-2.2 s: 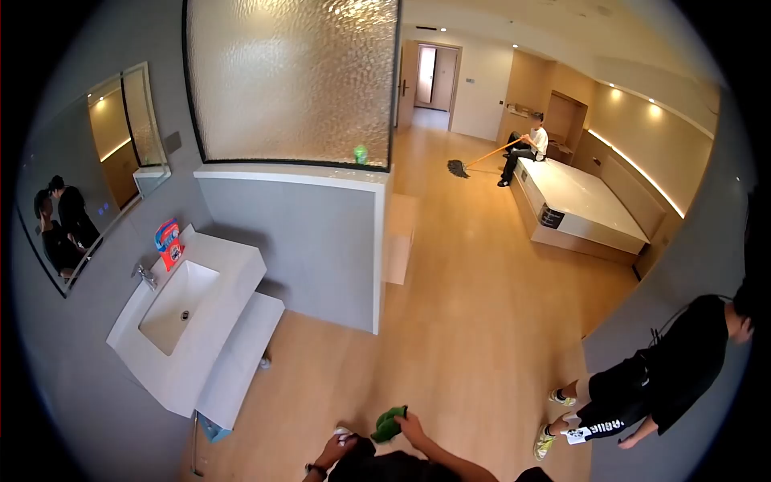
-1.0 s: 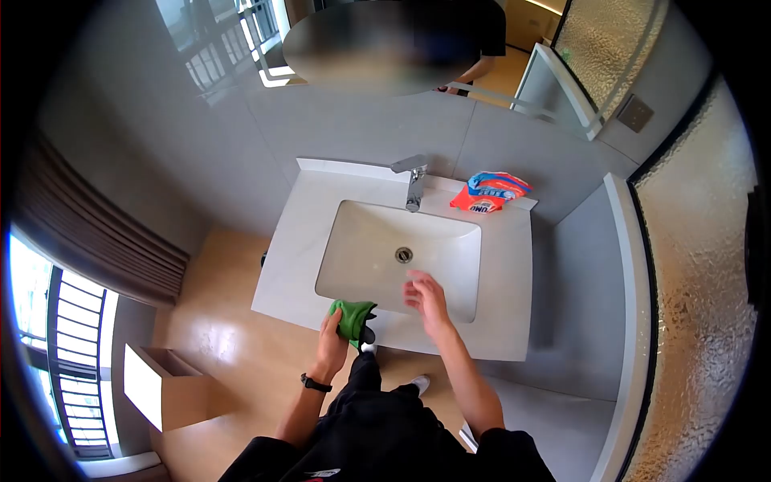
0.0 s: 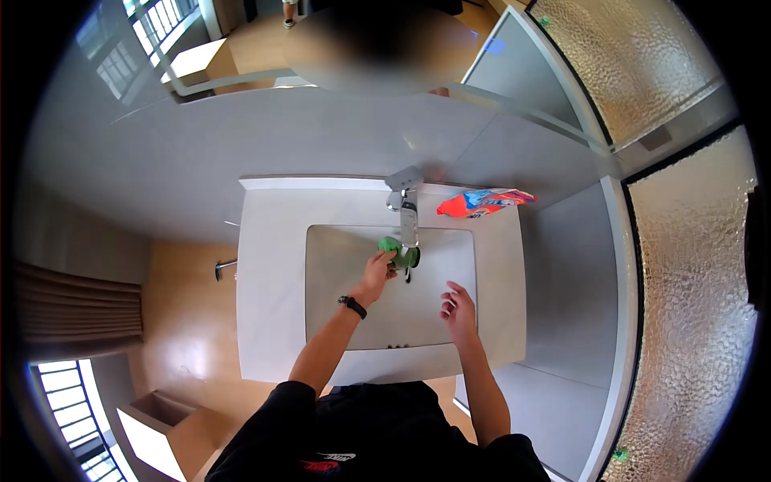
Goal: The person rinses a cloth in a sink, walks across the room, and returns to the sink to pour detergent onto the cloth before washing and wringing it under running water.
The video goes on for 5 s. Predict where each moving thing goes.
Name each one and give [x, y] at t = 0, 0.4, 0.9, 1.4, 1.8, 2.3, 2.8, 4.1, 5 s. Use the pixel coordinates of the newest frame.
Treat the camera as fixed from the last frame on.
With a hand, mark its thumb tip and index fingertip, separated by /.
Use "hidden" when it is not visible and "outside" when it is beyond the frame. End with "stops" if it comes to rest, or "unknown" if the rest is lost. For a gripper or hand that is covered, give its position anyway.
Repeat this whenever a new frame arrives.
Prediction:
green and dark gray cloth: [399, 253] [405, 276] [398, 288] [396, 282] [387, 275] [407, 303] [410, 305] [400, 315] [410, 312]
left hand: [393, 252]/[397, 253] [394, 260]/[397, 264] [395, 262]/[397, 265] [387, 255]/[393, 260] [377, 258]/[384, 265] [406, 306]/[410, 313] [404, 288]/[419, 296] [407, 315]/[421, 299] [423, 317]/[424, 303]
right hand: [452, 294]/[449, 283] [435, 238]/[435, 214] [397, 229]/[401, 187] [394, 222]/[399, 188] [394, 240]/[397, 207] [417, 296]/[422, 291] [407, 295]/[427, 279] [401, 290]/[405, 265] [410, 283]/[406, 275]

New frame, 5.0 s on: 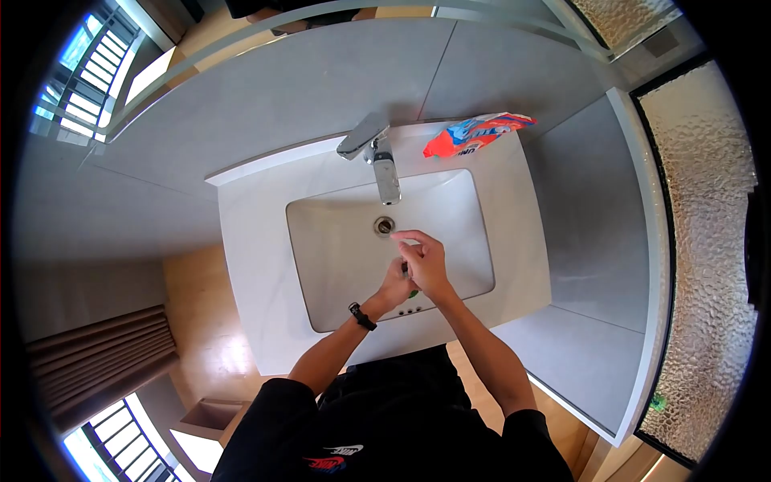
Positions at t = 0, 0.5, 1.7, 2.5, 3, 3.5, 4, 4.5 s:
green and dark gray cloth: [408, 278] [411, 280] [387, 220] [409, 291] [412, 250] [423, 269] [436, 290] [456, 285]
left hand: [425, 280]/[425, 263] [423, 285]/[427, 268] [390, 207]/[397, 203] [425, 287]/[431, 291] [409, 246]/[423, 250] [423, 251]/[440, 259] [437, 259]/[459, 266] [463, 285]/[461, 281]
right hand: [399, 246]/[393, 238] [402, 246]/[395, 225] [358, 161]/[364, 130] [399, 289]/[390, 260] [405, 241]/[404, 233] [420, 245]/[417, 239] [451, 260]/[441, 257] [533, 269]/[517, 239]

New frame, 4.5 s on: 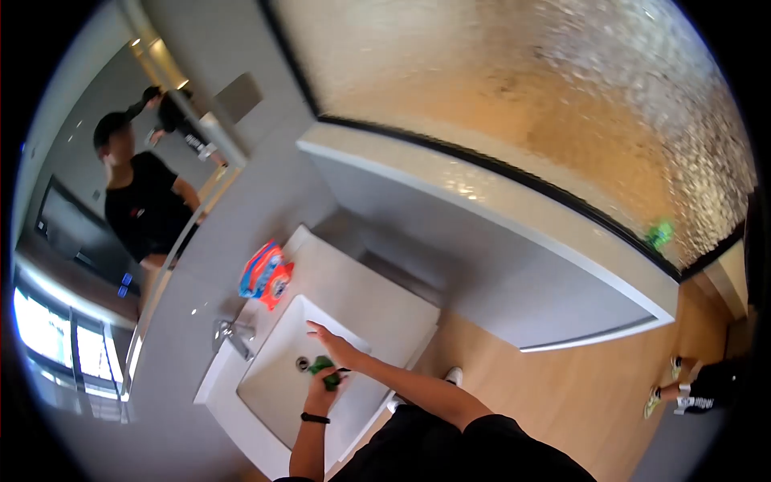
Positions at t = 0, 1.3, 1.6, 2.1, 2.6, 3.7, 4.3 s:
green and dark gray cloth: [325, 371] hidden hidden hidden hidden [459, 460] [271, 388]

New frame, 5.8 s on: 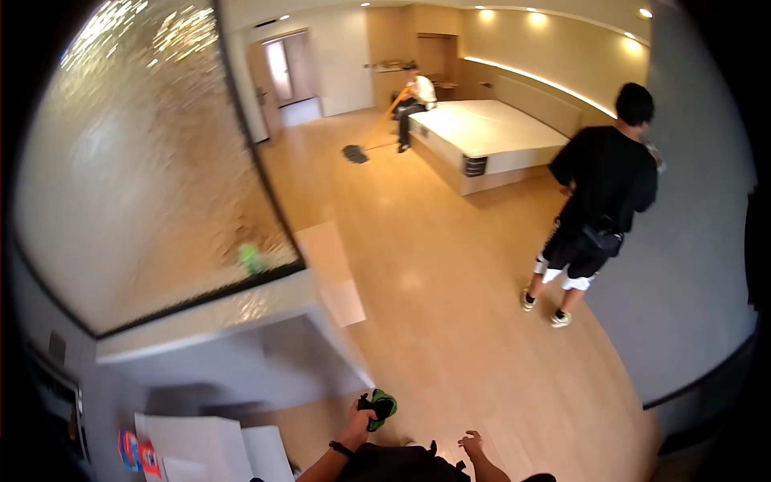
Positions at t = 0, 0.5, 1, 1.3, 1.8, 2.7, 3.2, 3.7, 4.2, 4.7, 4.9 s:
green and dark gray cloth: [378, 408] [441, 305] [480, 225] [469, 194] [499, 158] [528, 126] [549, 123] [559, 118] [563, 112] [573, 109] [572, 106]

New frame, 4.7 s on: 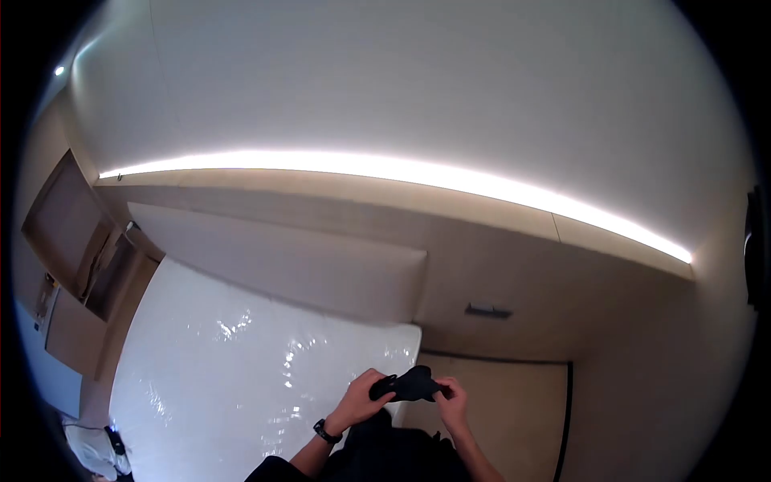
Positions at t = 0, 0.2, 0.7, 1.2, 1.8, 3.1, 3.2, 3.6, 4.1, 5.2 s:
green and dark gray cloth: [410, 386] [383, 332] [392, 337] [384, 409] outside hidden hidden hidden hidden hidden
left hand: [394, 396]/[388, 383] [362, 320]/[359, 316] [385, 346]/[372, 333] [375, 428]/[371, 434] outside unknown
right hand: [433, 391]/[436, 383] [409, 348]/[411, 336] [413, 333]/[407, 324] [386, 386]/[381, 386] outside unknown

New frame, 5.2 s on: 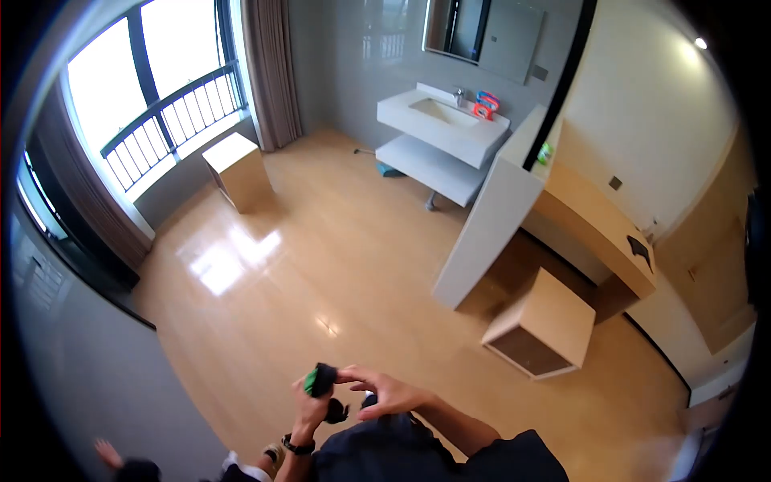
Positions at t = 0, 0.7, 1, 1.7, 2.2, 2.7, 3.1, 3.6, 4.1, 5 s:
green and dark gray cloth: [323, 386] [374, 164] [409, 144] [429, 95] [451, 71] [452, 79] [419, 94] [423, 95] [444, 107] [451, 101]
left hand: [330, 386]/[329, 386] [385, 163]/[384, 164] [408, 146]/[412, 152] [433, 100]/[434, 103] [452, 79]/[455, 77] [449, 84]/[453, 84] [421, 96]/[420, 95] [428, 97]/[426, 98] [447, 106]/[442, 109] [453, 100]/[455, 103]
right hand: [362, 419]/[334, 374] [388, 161]/[393, 167] [422, 131]/[430, 135] [435, 87]/[430, 88] [448, 66]/[449, 66] [449, 73]/[450, 73] [442, 115]/[444, 119] [441, 91]/[442, 92] [451, 77]/[452, 78] [452, 81]/[455, 76]

